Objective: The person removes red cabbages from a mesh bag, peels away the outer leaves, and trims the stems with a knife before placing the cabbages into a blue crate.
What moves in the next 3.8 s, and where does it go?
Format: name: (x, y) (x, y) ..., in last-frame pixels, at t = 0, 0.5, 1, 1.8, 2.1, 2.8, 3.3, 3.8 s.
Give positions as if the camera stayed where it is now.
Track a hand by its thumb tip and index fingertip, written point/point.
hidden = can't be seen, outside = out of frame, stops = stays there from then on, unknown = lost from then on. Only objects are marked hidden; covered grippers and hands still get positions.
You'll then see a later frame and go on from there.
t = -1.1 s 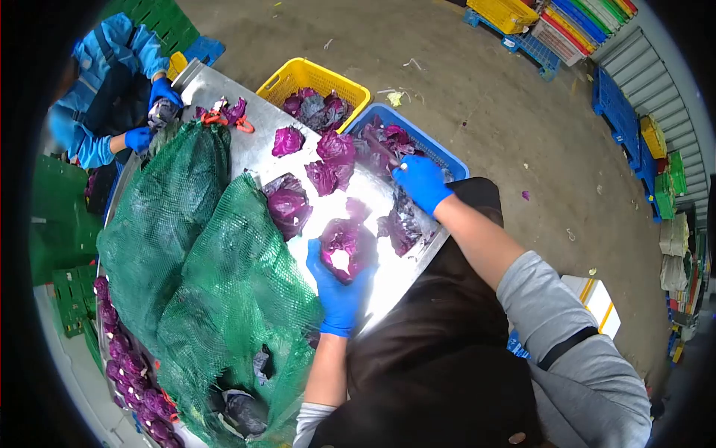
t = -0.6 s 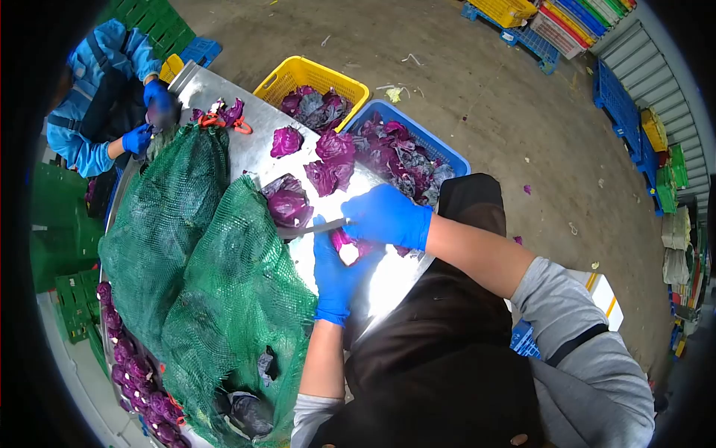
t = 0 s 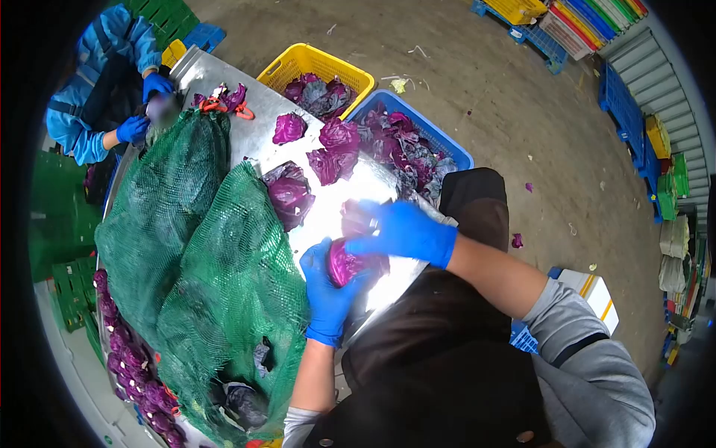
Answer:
shiny purple cabbage: (352, 262) (328, 246) (319, 262) (293, 294) (276, 303) (269, 304) (147, 379) hidden
knife with wooden handle: (330, 214) (334, 212) (399, 190) (351, 227) (353, 190) (285, 255) (326, 215) (309, 230)
large purple cabbage leaf: hidden hidden (360, 215) (366, 161) stops
left hand: (363, 276)/(325, 241) (314, 248)/(307, 236) (289, 266)/(305, 242) (310, 285)/(300, 266) (240, 318)/(253, 281) (237, 331)/(249, 296) (153, 410)/(146, 381) (146, 412)/(142, 391)
right hand: (367, 226)/(369, 202) (355, 240)/(365, 220) (384, 198)/(383, 202) (359, 256)/(353, 254) (366, 218)/(363, 200) (283, 284)/(293, 279) (326, 233)/(324, 238) (311, 248)/(313, 250)

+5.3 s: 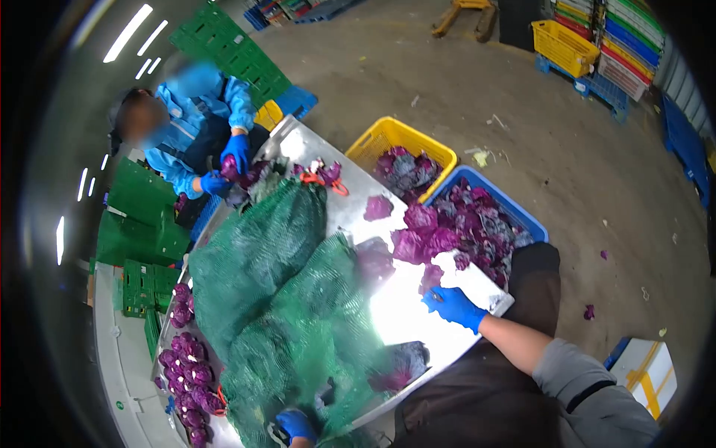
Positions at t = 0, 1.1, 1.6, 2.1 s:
red cabbage with grey outer leaves: (291, 426) (404, 302) stops
left hand: (296, 414)/(286, 408) (404, 300)/(396, 292) (405, 295)/(398, 286) (406, 313)/(397, 294)
right hand: (427, 298)/(429, 303) (448, 314)/(450, 308) (445, 314)/(447, 310) (448, 303)/(438, 276)

